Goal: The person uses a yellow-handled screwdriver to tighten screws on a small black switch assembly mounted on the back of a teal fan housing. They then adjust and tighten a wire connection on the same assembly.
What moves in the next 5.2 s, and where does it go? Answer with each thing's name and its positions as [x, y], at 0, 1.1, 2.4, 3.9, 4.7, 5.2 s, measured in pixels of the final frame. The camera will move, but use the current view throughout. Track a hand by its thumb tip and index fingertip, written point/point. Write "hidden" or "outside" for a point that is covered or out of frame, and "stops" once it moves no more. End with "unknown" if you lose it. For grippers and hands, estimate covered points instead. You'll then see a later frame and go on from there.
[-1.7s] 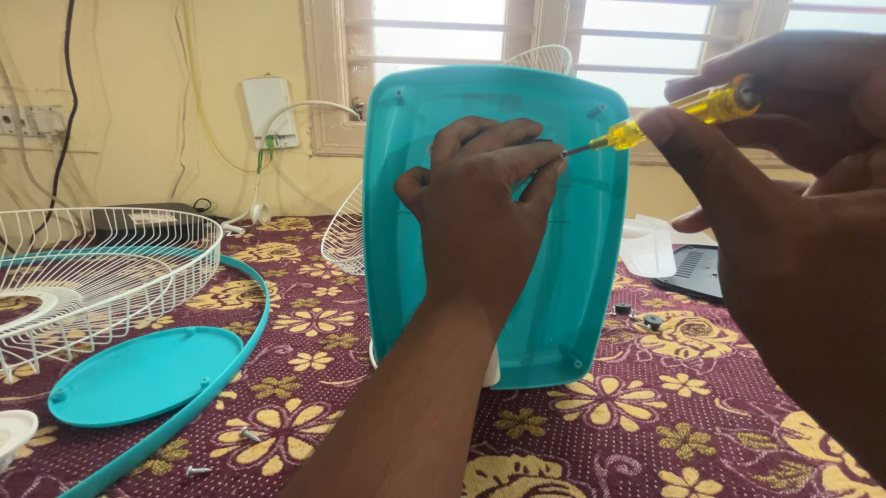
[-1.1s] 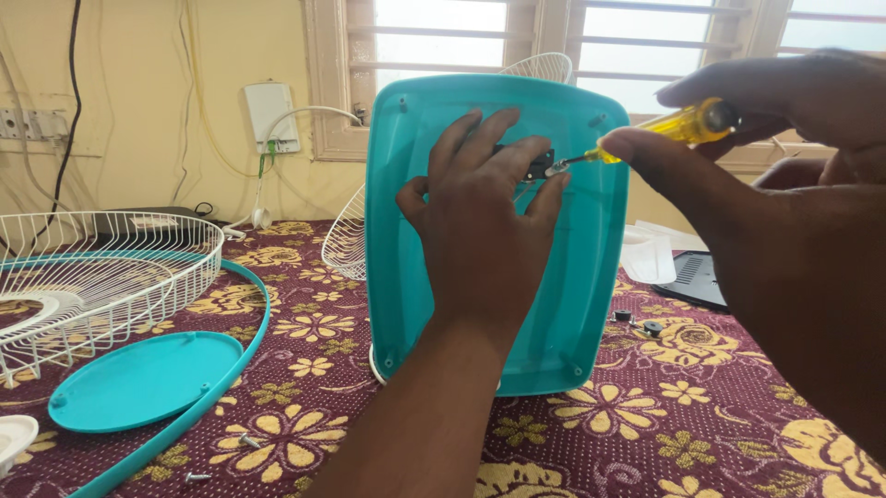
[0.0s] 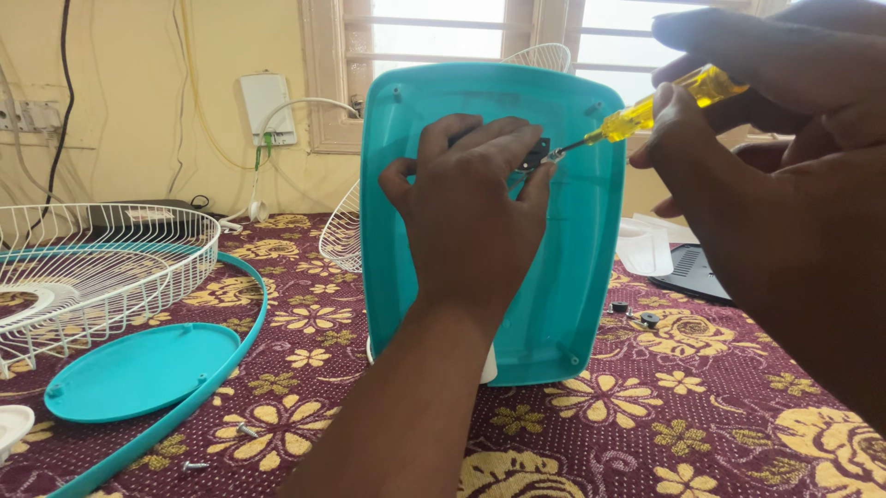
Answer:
yellow-handled screwdriver: [648, 112] [626, 106] [630, 106] [619, 111] [629, 108] [630, 105]
right hand: [661, 137]/[646, 110] [650, 104]/[633, 69] [638, 97]/[646, 67] [609, 120]/[646, 74] [665, 89]/[639, 58] [659, 93]/[645, 57]

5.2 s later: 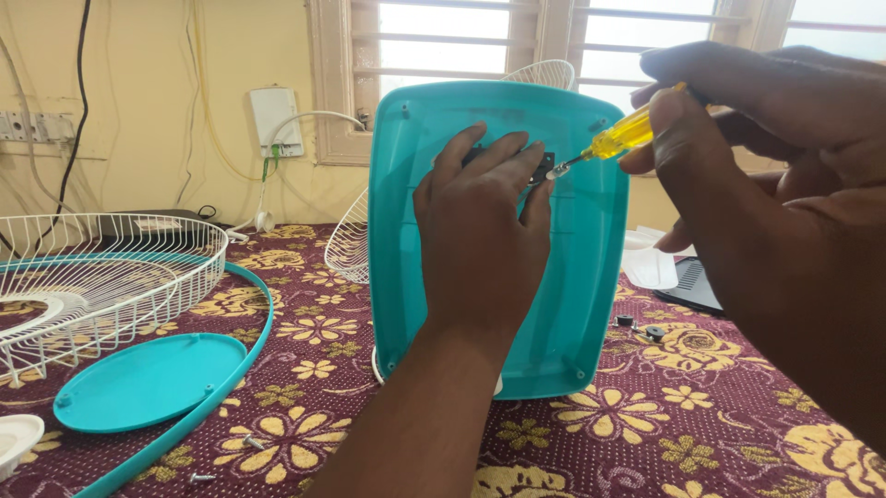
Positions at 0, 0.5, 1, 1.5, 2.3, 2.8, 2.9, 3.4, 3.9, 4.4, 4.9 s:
yellow-handled screwdriver: [637, 129] [620, 139] [636, 160] [650, 155] [606, 140] [631, 139] [634, 138] [643, 125] [638, 129] [637, 148] [669, 122]
right hand: [665, 119]/[651, 83] [625, 136]/[657, 101] [627, 171]/[671, 181] [647, 172]/[649, 150] [604, 147]/[654, 111] [646, 173]/[622, 134] [650, 167]/[630, 124] [696, 122]/[655, 125] [650, 126]/[675, 94] [623, 154]/[631, 137] [696, 116]/[676, 96]

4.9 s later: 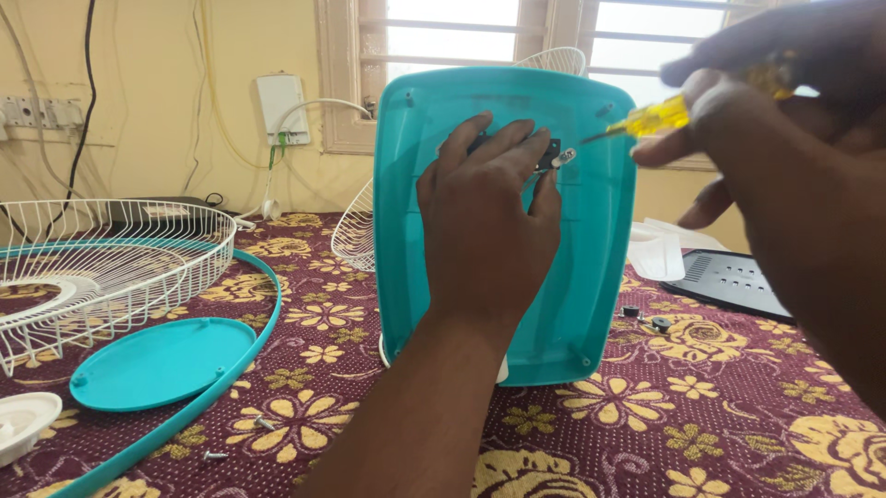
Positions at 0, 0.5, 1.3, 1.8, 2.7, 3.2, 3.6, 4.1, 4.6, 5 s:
yellow-handled screwdriver: [681, 109] [668, 112] [663, 113] [645, 126] [661, 143] [659, 135] [649, 134] [659, 144] [661, 157] [666, 127]
right hand: [709, 103]/[688, 83] [715, 90]/[693, 65] [710, 101]/[677, 80] [655, 133]/[645, 108] [661, 181]/[622, 133] [649, 170]/[650, 145] [639, 146]/[663, 114] [647, 137]/[702, 128] [637, 162]/[647, 137] [678, 130]/[660, 112]

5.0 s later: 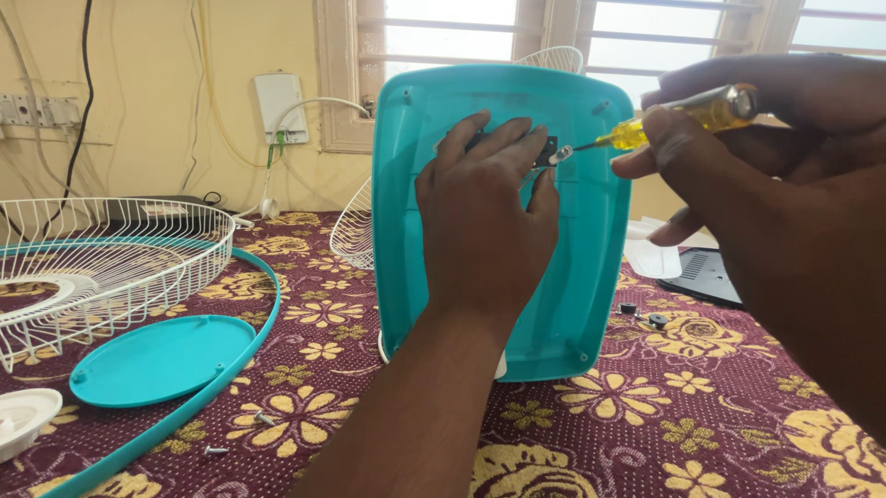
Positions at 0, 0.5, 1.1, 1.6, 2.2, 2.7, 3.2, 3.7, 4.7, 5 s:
yellow-handled screwdriver: [660, 123] [652, 130] [652, 125] [657, 155] [653, 133] [658, 135] [657, 139] [659, 160] [632, 156] [627, 161]
right hand: [672, 126]/[655, 109] [654, 124]/[649, 112] [647, 130]/[660, 118] [620, 162]/[652, 126] [642, 132]/[652, 68] [651, 139]/[643, 102] [628, 157]/[676, 117] [619, 164]/[669, 136] [616, 167]/[647, 176] [613, 186]/[660, 183]

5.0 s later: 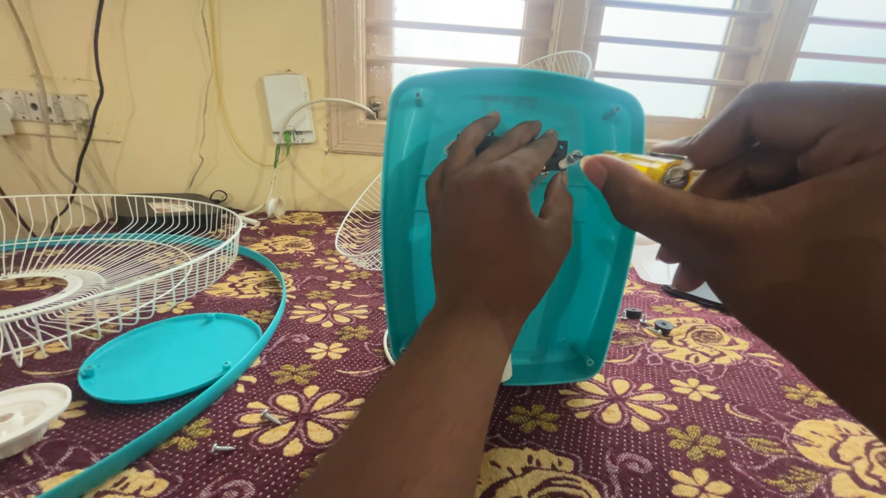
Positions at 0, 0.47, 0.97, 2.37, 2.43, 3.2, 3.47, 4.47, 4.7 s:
yellow-handled screwdriver: [637, 166] [645, 149] [640, 199] [710, 144] [705, 146] [671, 161] [664, 162] [662, 177] [660, 174]
right hand: [623, 191]/[670, 189] [626, 148]/[695, 185] [634, 189]/[690, 249] [716, 159]/[712, 150] [707, 164]/[714, 144] [653, 184]/[659, 142] [649, 183]/[658, 146] [644, 184]/[661, 163] [636, 174]/[672, 144]

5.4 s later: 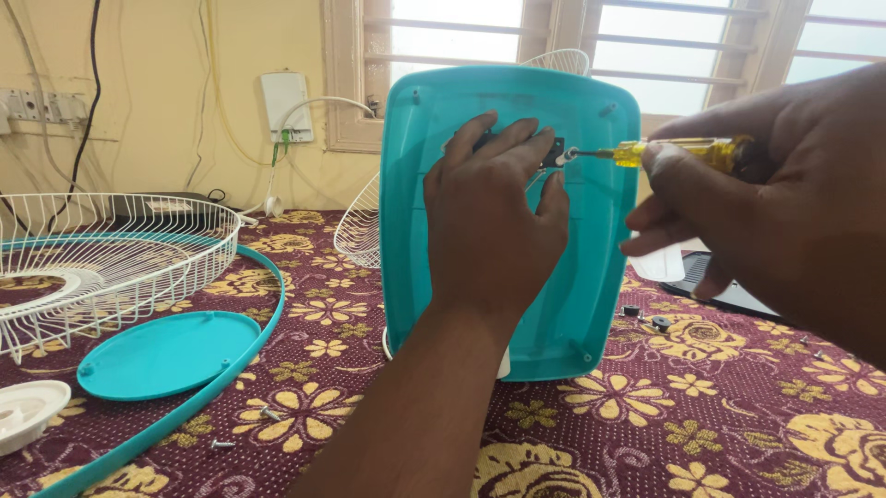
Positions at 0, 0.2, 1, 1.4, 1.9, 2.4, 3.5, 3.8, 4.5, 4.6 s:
yellow-handled screwdriver: [664, 154] [662, 152] [644, 183] [684, 140] [667, 135] [669, 138] [659, 159] [654, 166] stops
right hand: [656, 148]/[647, 143] [658, 148]/[660, 153] [661, 171]/[686, 227] [689, 129]/[716, 111] [665, 157]/[687, 116] [660, 160]/[677, 126] [656, 181]/[680, 157] [607, 192]/[620, 195] [623, 172]/[674, 182] [625, 169]/[683, 181]

